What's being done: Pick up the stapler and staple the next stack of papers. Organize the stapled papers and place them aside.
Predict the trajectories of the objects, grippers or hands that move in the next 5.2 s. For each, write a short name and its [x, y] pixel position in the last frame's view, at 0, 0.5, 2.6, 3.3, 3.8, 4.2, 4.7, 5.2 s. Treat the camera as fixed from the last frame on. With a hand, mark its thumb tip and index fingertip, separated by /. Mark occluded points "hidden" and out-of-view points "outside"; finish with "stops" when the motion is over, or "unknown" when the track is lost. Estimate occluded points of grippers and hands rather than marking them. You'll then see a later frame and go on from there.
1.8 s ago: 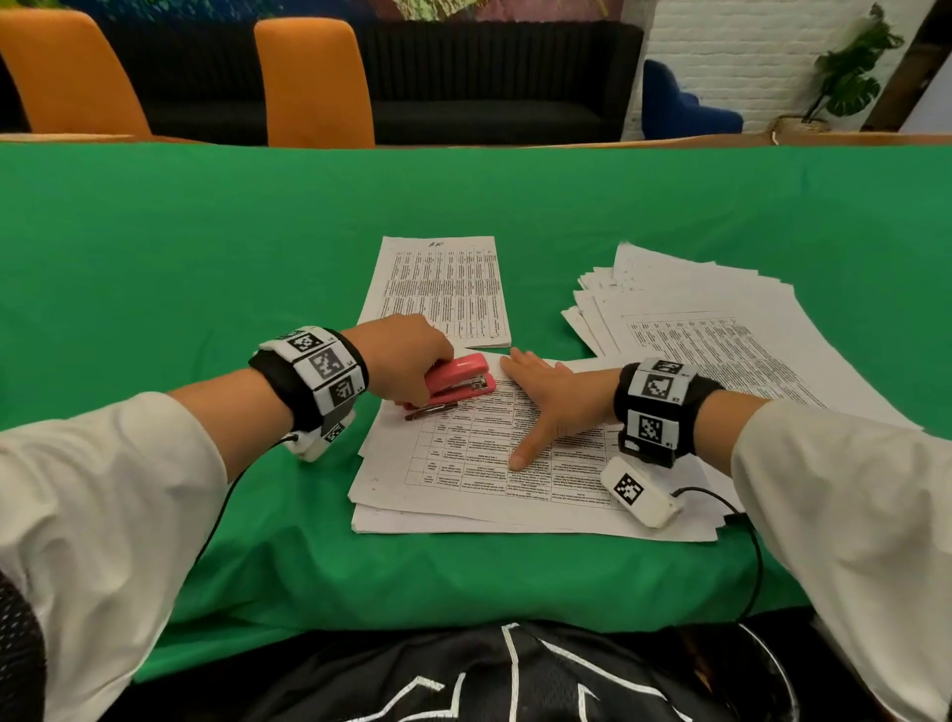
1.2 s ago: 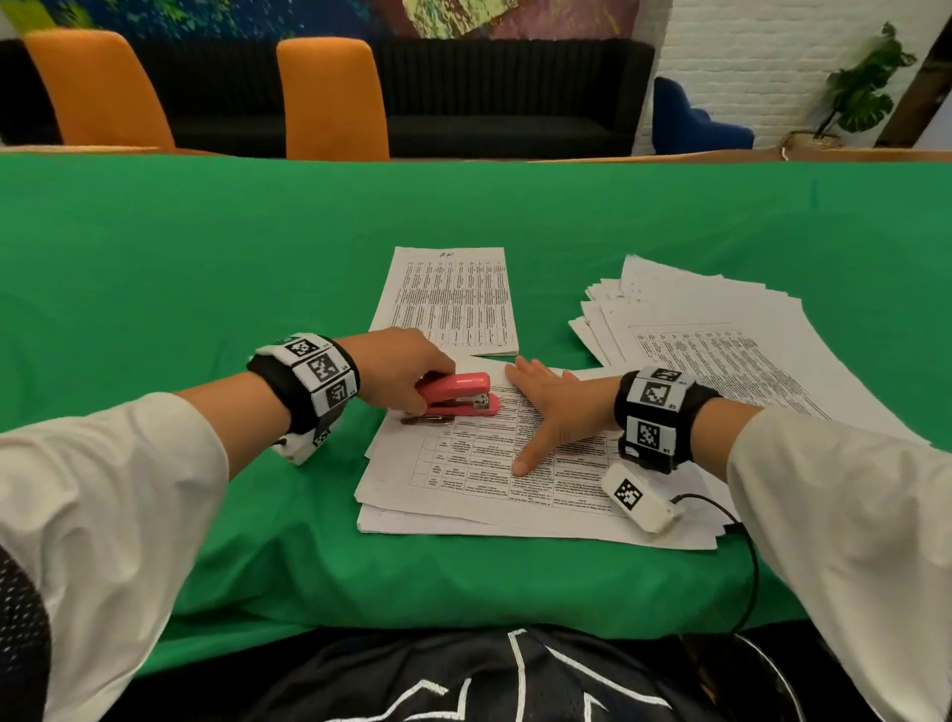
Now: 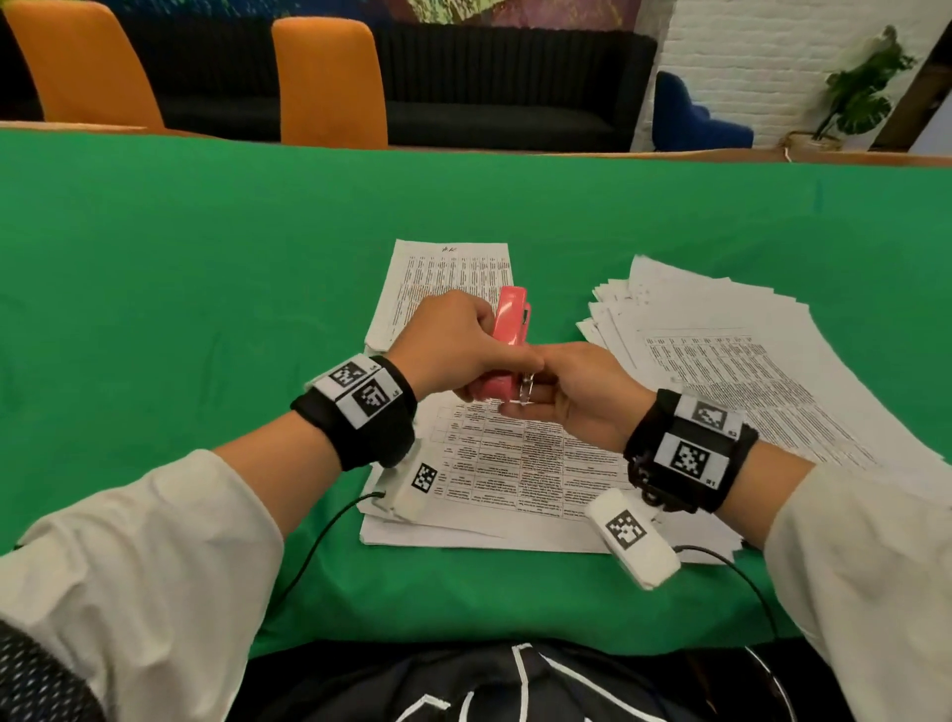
pink stapler: [507, 335] [527, 323] [383, 399] [381, 401] [354, 394] [301, 415] stops
stack of printed papers: [535, 459] [535, 459] [535, 459] [535, 459] [543, 453] [545, 473] [536, 339] [546, 276]
left hand: [540, 365]/[488, 353] [553, 337]/[501, 337] [383, 431]/[343, 397] [389, 421]/[353, 408] [372, 413]/[336, 405] [354, 374]/[304, 366] [384, 324]/[390, 291] [388, 138]/[417, 188]
right hand: [513, 358]/[494, 367] [536, 369]/[527, 393] [767, 658]/[736, 605] [691, 413]/[636, 400] [537, 413]/[532, 356] [556, 426]/[557, 384] [637, 306]/[614, 297] [626, 243]/[611, 224]

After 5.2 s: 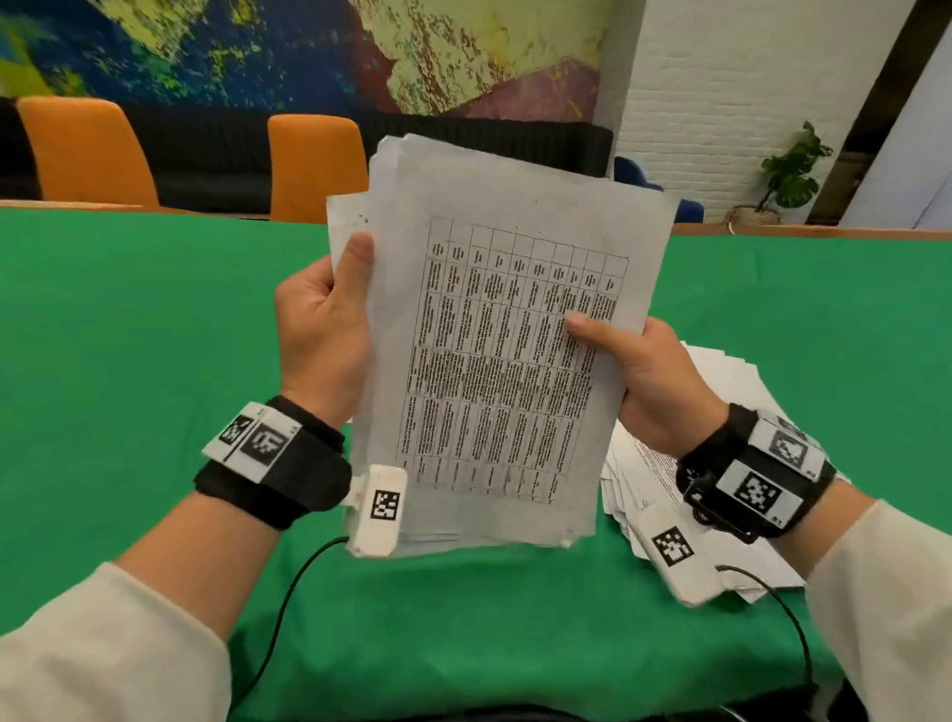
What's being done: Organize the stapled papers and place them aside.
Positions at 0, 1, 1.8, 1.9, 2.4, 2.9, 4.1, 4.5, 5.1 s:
stack of printed papers: [503, 354] [486, 313] [483, 352] [489, 349] [484, 349] [491, 276] [489, 334] [488, 305] [484, 345]
left hand: [367, 241]/[392, 280] [367, 190]/[367, 209] [385, 323]/[398, 289] [394, 297]/[411, 258] [395, 279]/[398, 239] [405, 209]/[417, 176] [427, 280]/[428, 264] [424, 293]/[426, 277] [433, 394]/[435, 393]
right hand: [573, 323]/[562, 305] [560, 259]/[557, 240] [549, 319]/[546, 293] [551, 292]/[553, 267] [550, 275]/[550, 255] [551, 210]/[556, 189] [548, 270]/[549, 253] [543, 282]/[545, 267] [523, 354]/[522, 340]

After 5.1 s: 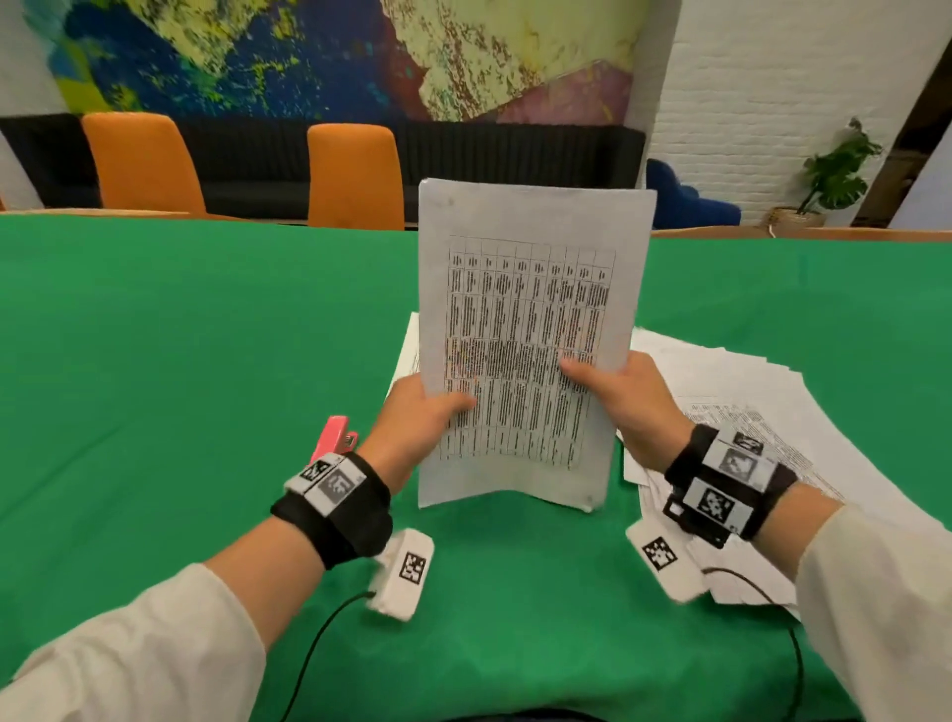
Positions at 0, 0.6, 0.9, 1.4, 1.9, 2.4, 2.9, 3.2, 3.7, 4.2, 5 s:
pink stapler: [332, 441] [332, 441] [355, 446] [347, 272] [454, 278] [452, 312] [451, 308] [388, 382] [353, 459] stops
stack of printed papers: [524, 350] [536, 452] [535, 456] [533, 457] [536, 461] [536, 457] [540, 458] [541, 452] [552, 343] [465, 315] [459, 363]
left hand: [472, 397]/[473, 396] [354, 456]/[297, 459] [346, 458]/[327, 448] [358, 241]/[361, 250] [472, 255]/[460, 273] [465, 288]/[458, 316] [465, 281]/[458, 310] [408, 359]/[392, 380] [436, 352]/[433, 351] [408, 345]/[408, 342] [398, 418]/[403, 390]
right hand: [562, 359]/[561, 345] [574, 450]/[569, 447] [574, 452]/[568, 446] [573, 452]/[567, 445] [573, 455]/[564, 445] [574, 454]/[565, 445] [577, 452]/[568, 443] [580, 447]/[570, 439] [596, 347]/[581, 339] [526, 368]/[529, 359] [508, 425]/[513, 396]

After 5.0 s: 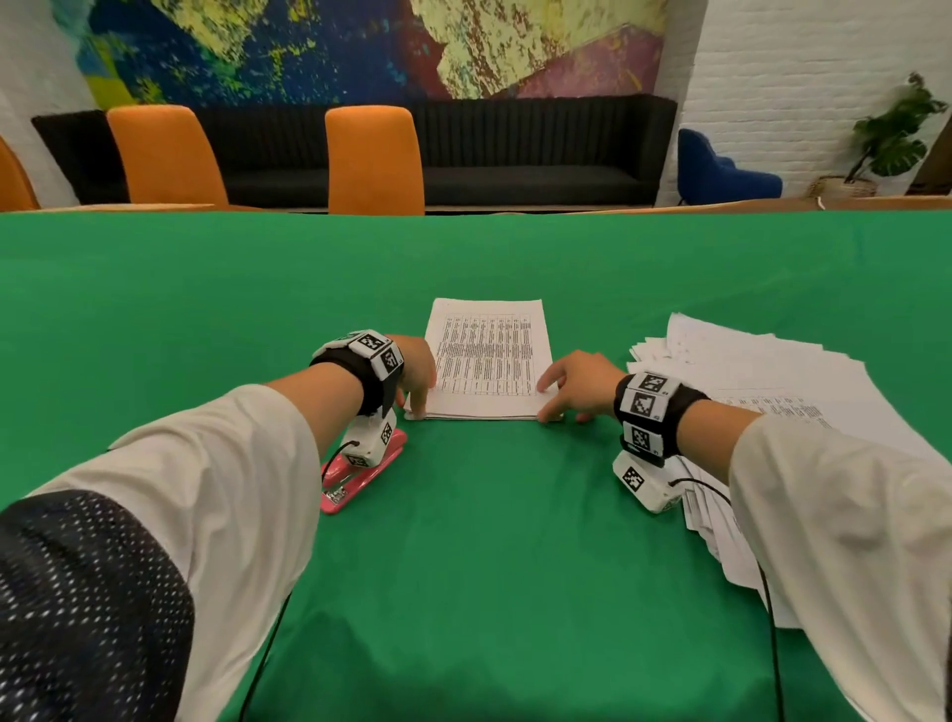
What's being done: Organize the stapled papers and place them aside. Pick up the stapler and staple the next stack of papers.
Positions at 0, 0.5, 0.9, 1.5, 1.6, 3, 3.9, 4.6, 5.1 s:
pink stapler: [360, 473] [360, 473] [360, 473] [360, 473] [360, 473] [380, 472] [470, 494] [535, 480] [547, 498]
stack of printed papers: [781, 405] [781, 405] [781, 405] [781, 405] [781, 405] [734, 524] [636, 573] stops
left hand: [422, 414]/[427, 384] [413, 407]/[427, 386] [418, 387]/[418, 382] [407, 410]/[412, 408] [410, 411]/[415, 406] [371, 477]/[389, 460] [475, 439]/[494, 420] [527, 485]/[538, 440] [530, 493]/[539, 471]
right hand: [538, 421]/[542, 390] [540, 420]/[545, 397] [530, 413]/[549, 405] [553, 418]/[549, 398] [561, 420]/[556, 395] [705, 434]/[695, 412] [566, 559]/[537, 473] [599, 561]/[594, 425] [597, 561]/[568, 453]

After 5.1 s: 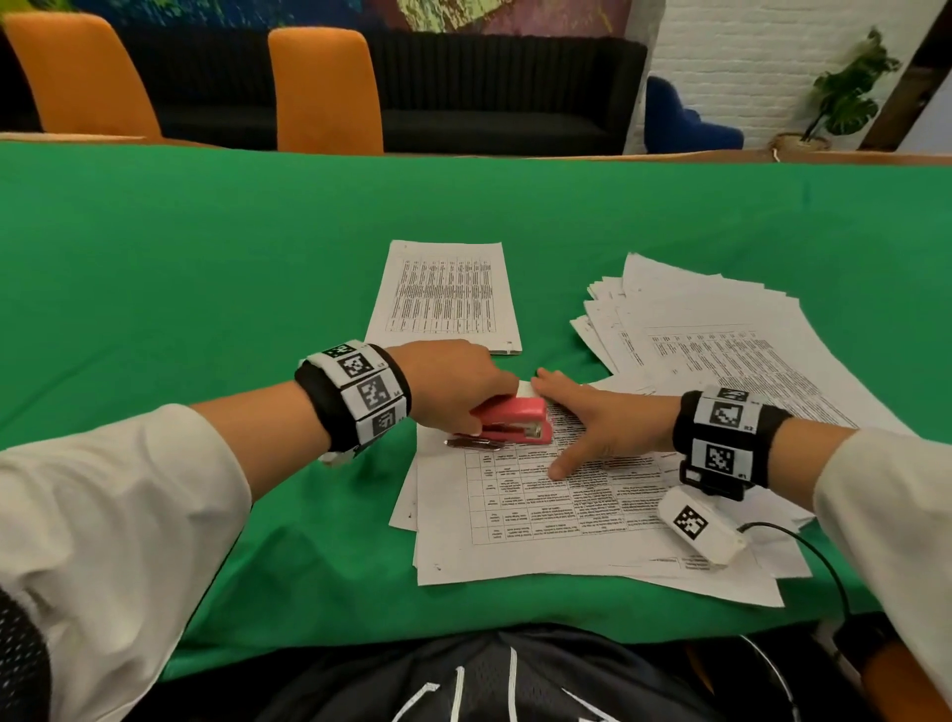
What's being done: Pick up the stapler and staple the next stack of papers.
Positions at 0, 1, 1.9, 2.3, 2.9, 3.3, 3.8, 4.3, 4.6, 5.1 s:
pink stapler: [503, 421] [476, 411] [438, 413] [434, 415] [420, 419] [385, 386] [366, 378] stops
left hand: [486, 418]/[496, 398] [457, 417]/[458, 398] [432, 429]/[416, 407] [428, 434]/[412, 411] [409, 432]/[395, 413] [394, 405]/[373, 388] [420, 419]/[393, 428] [445, 439]/[430, 444] stops
right hand: [549, 476]/[525, 383] [551, 475]/[536, 380] [555, 475]/[537, 381] [554, 474]/[536, 380] [555, 477]/[535, 381] [499, 417]/[500, 384] [446, 443]/[454, 445] [468, 439]/[470, 436] stops

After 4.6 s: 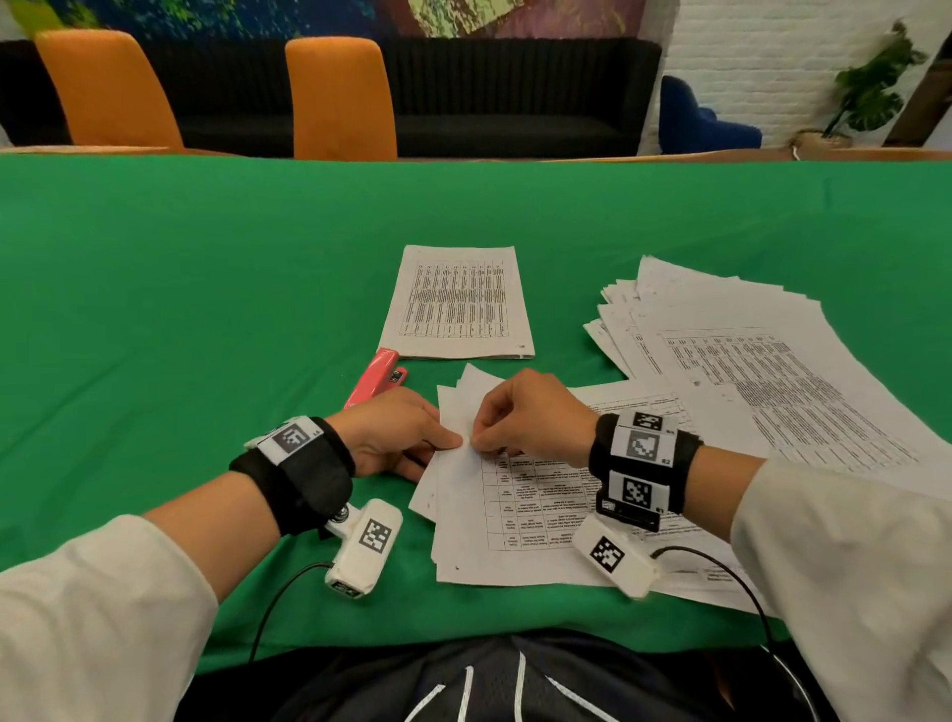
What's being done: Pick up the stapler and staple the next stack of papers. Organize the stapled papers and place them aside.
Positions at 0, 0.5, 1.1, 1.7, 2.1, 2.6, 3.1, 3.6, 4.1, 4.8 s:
stack of printed papers: [577, 488] [577, 488] [577, 488] [592, 481] [596, 485] [599, 484] [596, 481] [584, 410] [582, 279] [533, 269]
left hand: [455, 445]/[444, 447] [457, 443]/[440, 442] [459, 436]/[441, 444] [455, 432]/[451, 441] [473, 451]/[452, 446] [485, 456]/[466, 445] [481, 455]/[472, 441] [480, 320]/[445, 316] [439, 89]/[432, 79] [455, 223]/[439, 182]
right hand: [478, 445]/[480, 441] [479, 447]/[483, 445] [471, 441]/[478, 450] [703, 421]/[695, 412] outside [854, 681]/[837, 684] [868, 717]/[856, 710] [721, 377]/[686, 298] [688, 177]/[665, 170] [593, 227]/[591, 203]

